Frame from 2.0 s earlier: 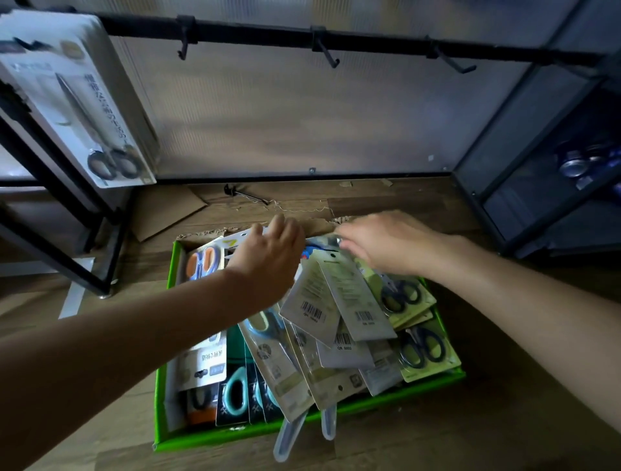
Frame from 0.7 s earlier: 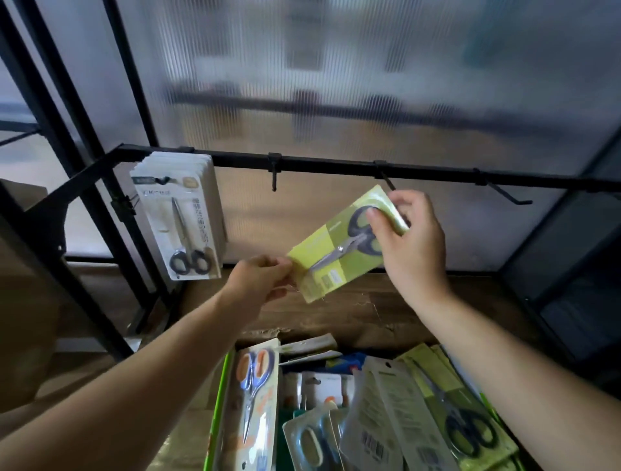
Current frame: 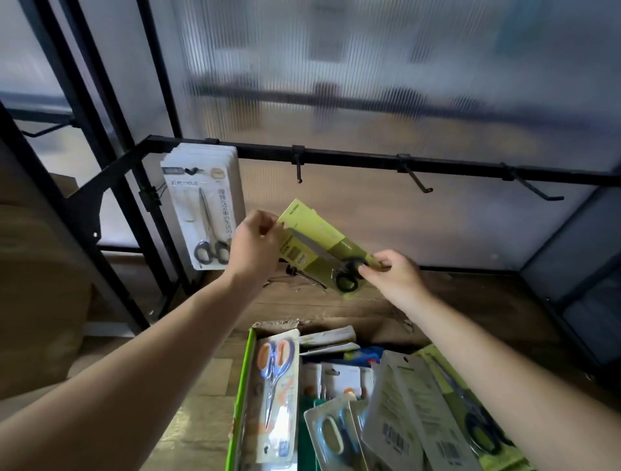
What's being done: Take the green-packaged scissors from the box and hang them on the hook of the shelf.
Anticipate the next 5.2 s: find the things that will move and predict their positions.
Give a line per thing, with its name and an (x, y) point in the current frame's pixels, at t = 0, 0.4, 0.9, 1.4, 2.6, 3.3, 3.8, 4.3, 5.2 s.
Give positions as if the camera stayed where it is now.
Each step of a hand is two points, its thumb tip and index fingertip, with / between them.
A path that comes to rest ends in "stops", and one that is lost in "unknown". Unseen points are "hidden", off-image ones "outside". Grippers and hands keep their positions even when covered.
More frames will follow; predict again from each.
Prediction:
green-packaged black scissors: (325, 249) (316, 249) (302, 231) (298, 222) (295, 195) stops
green-packaged black scissors: (427, 412) (427, 412) (427, 412) (427, 412) (436, 421) (426, 376) (411, 326) (372, 303) (306, 241)
left hand: (278, 221)/(281, 226) (292, 210)/(297, 208) (276, 180)/(276, 178) (266, 197)/(271, 175) (365, 396)/(377, 364) (381, 392)/(388, 371) (365, 302)/(353, 295) (337, 269)/(334, 270) (281, 185)/(278, 199)
right hand: (357, 268)/(365, 260) (326, 232)/(334, 237) (319, 206)/(322, 205) (315, 197)/(322, 200) (401, 393)/(436, 390) (455, 400)/(454, 403) (454, 340)/(443, 338) (398, 323)/(395, 313) (320, 273)/(335, 273)

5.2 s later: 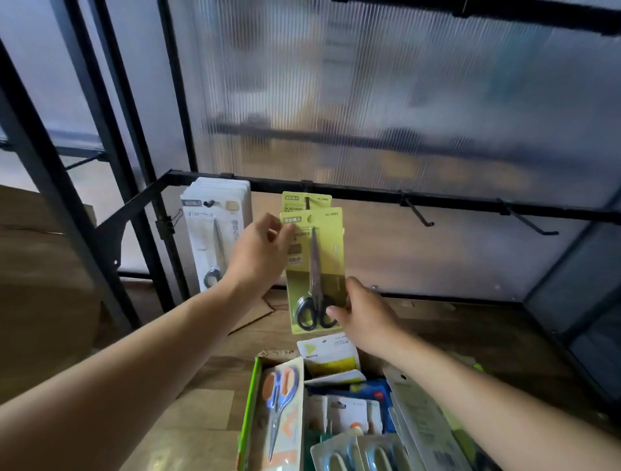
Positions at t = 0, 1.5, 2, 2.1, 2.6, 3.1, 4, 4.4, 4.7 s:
green-packaged black scissors: (315, 271) (308, 240) (305, 232) stops
green-packaged black scissors: (425, 422) (425, 422) (425, 422) (425, 422) (417, 424) (424, 403) (421, 343) (410, 334) (403, 313)
left hand: (293, 219)/(290, 231) (294, 214)/(279, 219) (371, 317)/(356, 293) (393, 342)/(384, 314) (391, 434)/(399, 402) (378, 427)/(389, 402) (421, 336)/(421, 348) (416, 324)/(408, 324) (367, 302)/(350, 287)
right hand: (327, 303)/(342, 303) (318, 280)/(336, 278) (379, 328)/(390, 313) (394, 349)/(406, 333) outside/(455, 456) (467, 426)/(460, 423) (468, 300)/(453, 292) (445, 295)/(437, 269) (462, 285)/(453, 274)

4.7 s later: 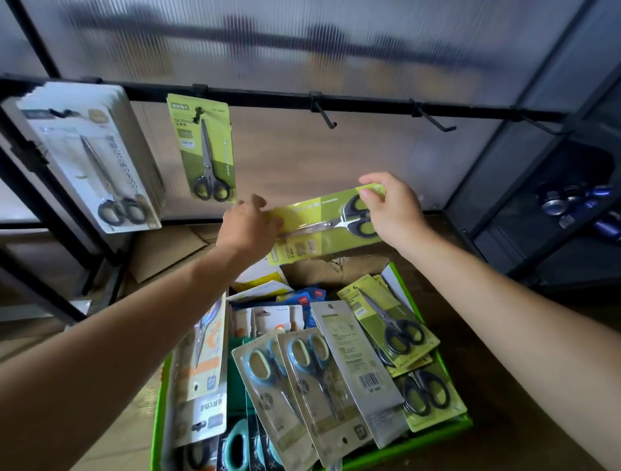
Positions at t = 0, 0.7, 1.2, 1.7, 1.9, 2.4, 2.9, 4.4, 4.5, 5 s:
green-packaged black scissors: (323, 225) (266, 206) (224, 186) (217, 180) (215, 176) (210, 161) (204, 147) stops
green-packaged black scissors: (354, 357) (354, 357) (354, 357) (354, 357) (354, 357) (354, 357) (354, 357) (361, 331) (356, 319) (323, 259)
left hand: (279, 215)/(265, 203) (221, 166)/(217, 176) (179, 120)/(175, 127) (182, 114)/(182, 116) (181, 109)/(176, 107) (181, 99)/(175, 96) (190, 139)/(163, 116) (322, 311)/(323, 280) (318, 298)/(319, 271) (281, 212)/(277, 203)
right hand: (367, 187)/(361, 177) (293, 229)/(293, 220) (248, 215)/(248, 208) (233, 214)/(240, 217) (227, 210)/(238, 216) (223, 194)/(235, 198) (230, 200)/(255, 201) (359, 333)/(368, 333) (374, 313)/(372, 313) (348, 258)/(350, 261)

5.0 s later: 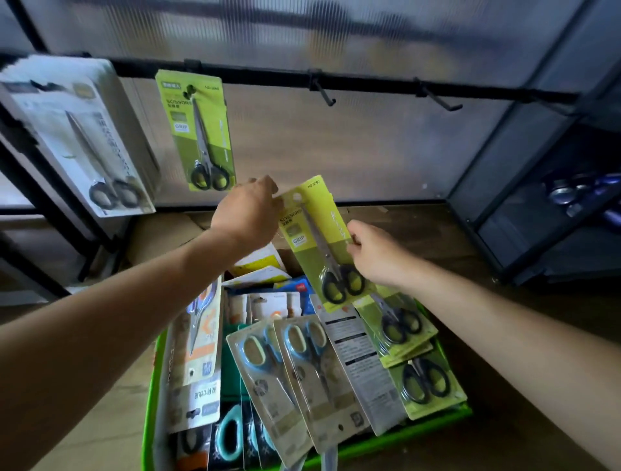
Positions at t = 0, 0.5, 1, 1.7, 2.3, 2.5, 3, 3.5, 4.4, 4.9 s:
green-packaged black scissors: (320, 244) (262, 178) (209, 143) (198, 150) (200, 137) stops
package with grey printed back: (362, 367) (362, 367) (362, 367) (362, 367) (362, 367) (362, 367) (362, 367) (361, 362) (349, 329) (353, 330)
blue scissors in beige pack: (319, 379) (319, 379) (319, 379) (319, 379) (319, 379) (319, 379) (319, 379) (319, 379) (350, 357) (338, 357)
left hand: (277, 195)/(273, 186) (237, 134)/(238, 133) (178, 86)/(169, 83) (171, 89)/(161, 81) (174, 95)/(162, 78) (181, 126)/(152, 89) (305, 245)/(301, 213) (322, 313)/(325, 284) (319, 307)/(326, 290) (334, 296)/(343, 276)
right hand: (346, 244)/(348, 247) (285, 190)/(289, 188) (239, 157)/(239, 153) (225, 164)/(228, 165) (226, 153)/(237, 158) (236, 171)/(250, 172) (309, 258)/(315, 267) (326, 369)/(352, 345) (349, 309)/(355, 320) (369, 312)/(394, 306)

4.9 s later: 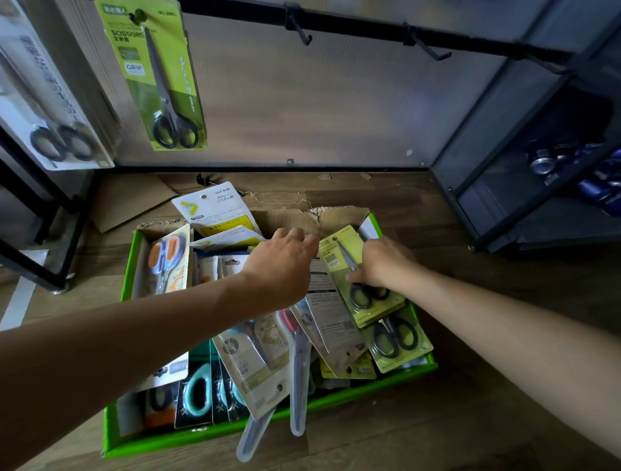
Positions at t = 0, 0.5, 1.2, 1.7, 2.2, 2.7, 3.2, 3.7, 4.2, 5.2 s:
green-packaged black scissors: (357, 275) (346, 227) (233, 134) (165, 92) (162, 93) (161, 84) (153, 66) stops
green-packaged black scissors: (370, 301) (370, 301) (370, 301) (370, 301) (370, 301) (370, 301) (370, 301) (370, 301) (369, 276) (285, 159)
left hand: (308, 257)/(318, 237) (294, 184)/(291, 173) (172, 51)/(178, 60) outside outside/(114, 7) outside (170, 123)/(161, 96) (323, 206)/(330, 179) (343, 253)/(342, 228) (236, 115)/(244, 114)
right hand: (344, 275)/(369, 268) (347, 209)/(353, 206) (242, 125)/(231, 113) (180, 87)/(184, 89) (184, 94)/(184, 97) (182, 88)/(199, 97) (228, 142)/(240, 137) (346, 231)/(356, 231) (356, 278)/(385, 277) (303, 181)/(299, 165)

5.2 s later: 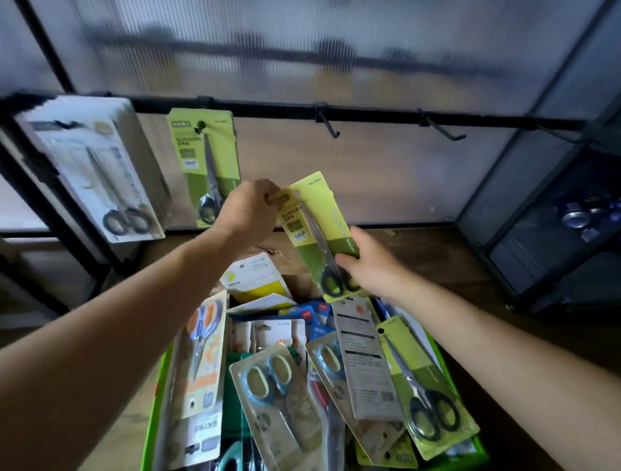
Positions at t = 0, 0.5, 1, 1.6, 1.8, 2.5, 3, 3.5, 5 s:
green-packaged black scissors: (319, 237) (245, 189) (214, 185) (214, 182) (216, 178) (213, 166) stops
green-packaged black scissors: (420, 387) (420, 387) (420, 387) (420, 387) (420, 387) (420, 387) (420, 387) (424, 388) (275, 220)
left hand: (275, 197)/(282, 195) (198, 141)/(204, 139) (169, 123)/(166, 117) (172, 125)/(170, 117) (172, 122)/(171, 115) (220, 191)/(206, 167) (356, 293)/(353, 262) (391, 360)/(404, 345) (242, 171)/(244, 179)
right hand: (335, 252)/(330, 236) (264, 198)/(267, 195) (231, 191)/(236, 193) (230, 189)/(237, 187) (233, 187)/(244, 187) (255, 209)/(273, 204) (364, 299)/(367, 297) (395, 362)/(410, 351) (289, 211)/(289, 213)

